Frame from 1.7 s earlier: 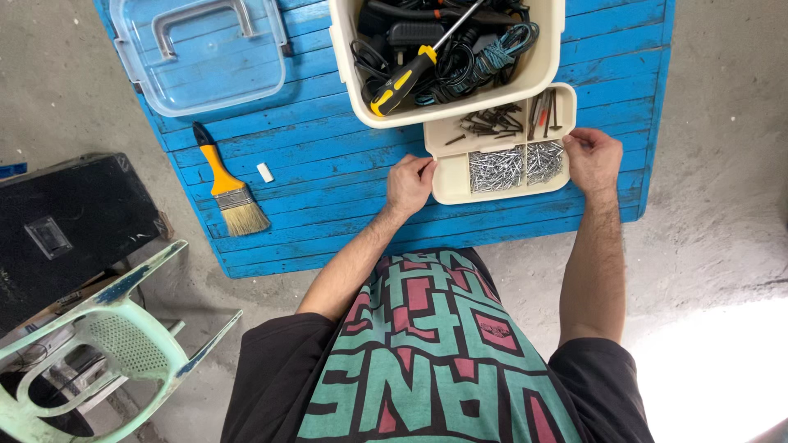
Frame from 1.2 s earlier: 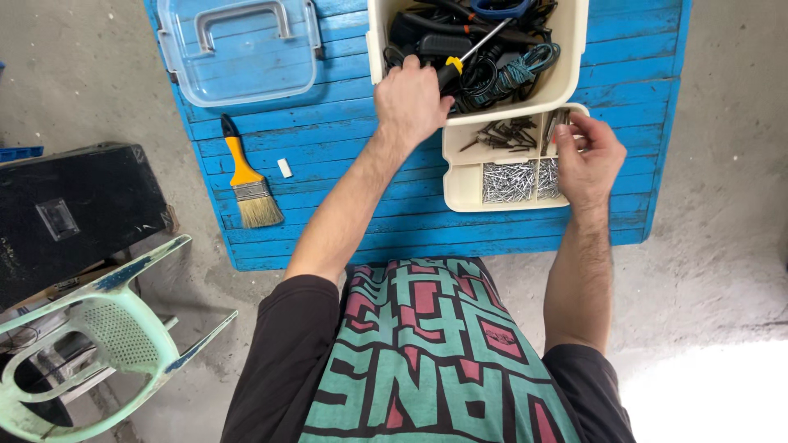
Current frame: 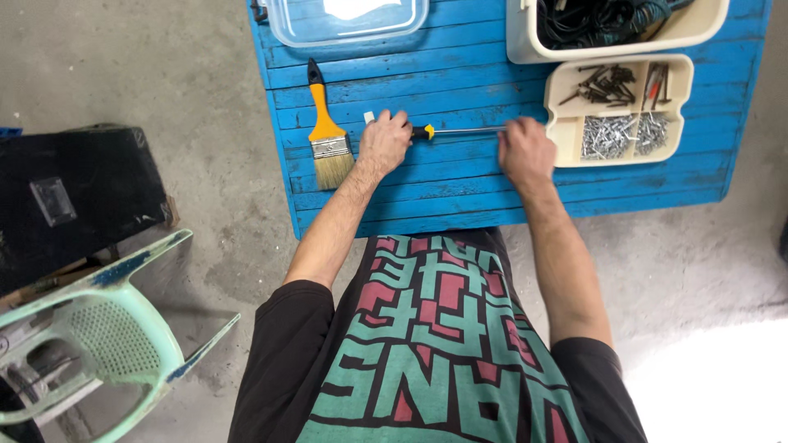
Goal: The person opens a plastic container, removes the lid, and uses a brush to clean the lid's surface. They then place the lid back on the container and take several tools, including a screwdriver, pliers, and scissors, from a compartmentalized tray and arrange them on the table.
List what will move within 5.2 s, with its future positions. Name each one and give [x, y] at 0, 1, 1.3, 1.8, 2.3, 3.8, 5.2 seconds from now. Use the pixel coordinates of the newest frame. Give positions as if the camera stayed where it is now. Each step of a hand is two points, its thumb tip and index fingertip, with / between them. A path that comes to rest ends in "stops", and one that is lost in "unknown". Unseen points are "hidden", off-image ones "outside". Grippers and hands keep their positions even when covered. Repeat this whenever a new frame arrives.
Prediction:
yellow and black screwdriver: [431, 132] [438, 125] [441, 126] [446, 126] [446, 126] [446, 126] [451, 121]
black needle-nose pliers: hidden hidden hidden outside outside [482, 171] [463, 153]
left hand: [408, 144]/[406, 132] [420, 137]/[419, 112] [422, 136]/[422, 108] [455, 119]/[446, 96] [469, 105]/[459, 82] [444, 189]/[439, 182] [409, 136]/[409, 115]
right hand: [499, 134]/[503, 126] [490, 123]/[492, 108] [558, 63]/[568, 51] outside outside [520, 161]/[527, 148] [487, 168]/[500, 130]

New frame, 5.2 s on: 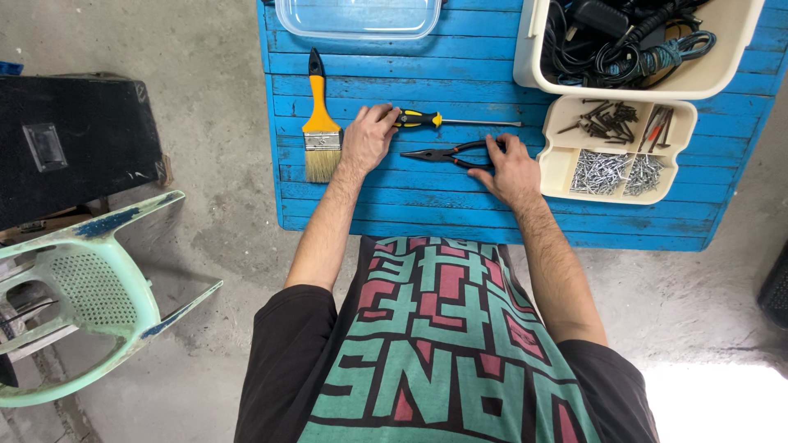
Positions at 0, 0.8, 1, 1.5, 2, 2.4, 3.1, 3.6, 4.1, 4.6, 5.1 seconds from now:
yellow and black screwdriver: [441, 121] [439, 116] [439, 116] [439, 116] [439, 116] [439, 116] [439, 116] [439, 116] [439, 116] [428, 118] [425, 102]
blue-handled scissors: hidden outside outside outside [561, 85] [509, 146] [461, 186] [459, 202] [444, 204] [448, 199] [448, 199]
left hand: [394, 130]/[397, 108] [458, 114]/[452, 86] [463, 110]/[458, 83] [475, 121]/[471, 93] [486, 114]/[464, 81] [403, 129]/[409, 116] [447, 212]/[455, 208] [453, 230]/[462, 228] [406, 159]/[400, 138] [393, 128]/[392, 104] [390, 115]/[386, 84]
right hand: [470, 176]/[488, 138] outside outside outside [622, 105]/[611, 111] [558, 169]/[545, 170] [449, 232]/[451, 219] [455, 244]/[464, 200] [461, 202]/[471, 173] [488, 126]/[487, 119] [484, 115]/[489, 101]

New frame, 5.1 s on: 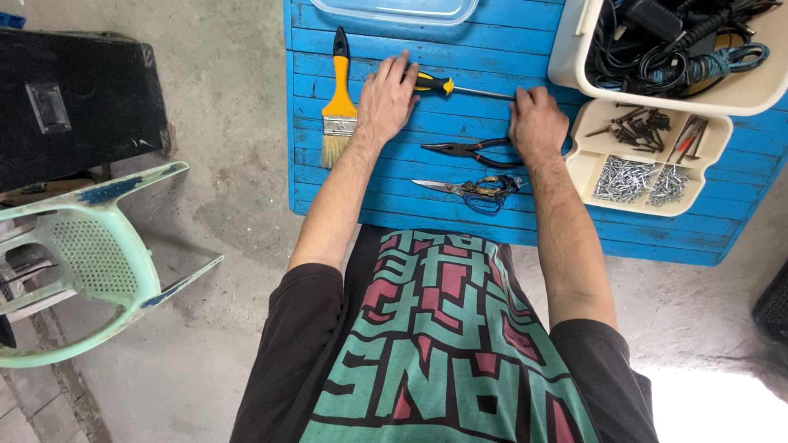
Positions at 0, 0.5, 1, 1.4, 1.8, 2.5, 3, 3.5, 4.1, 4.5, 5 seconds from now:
black needle-nose pliers: [473, 150] [472, 153] [452, 132] [452, 125] stops
blue-handled scissors: [468, 191] [468, 191] [468, 191] [461, 196] [457, 179] [471, 163] stops
black power adapter with cord: [653, 20] [653, 20] [653, 20] [653, 20] [653, 20] [675, 20] [689, 20] outside [515, 17] outside outside
clear plastic lid with handle: [394, 9] [394, 9] [394, 9] [394, 9] [394, 9] [394, 9] [394, 9] [394, 9] [394, 9] outside outside
left hand: [414, 98]/[413, 64] [453, 162]/[453, 140] [432, 139]/[431, 120] [397, 127]/[380, 109] [396, 143]/[388, 126] [544, 142]/[566, 105] [573, 123]/[607, 64] [619, 115]/[617, 79] [499, 71]/[495, 58] [362, 2]/outside outside
right hand: [513, 108]/[520, 93] [485, 186]/[502, 142] [476, 154]/[483, 121] [468, 217]/[477, 177] [463, 202]/[471, 174] [641, 133]/[669, 103] [675, 55]/[710, 25] outside [510, 44]/[522, 32] [464, 34]/[468, 8] [482, 54]/[476, 42]

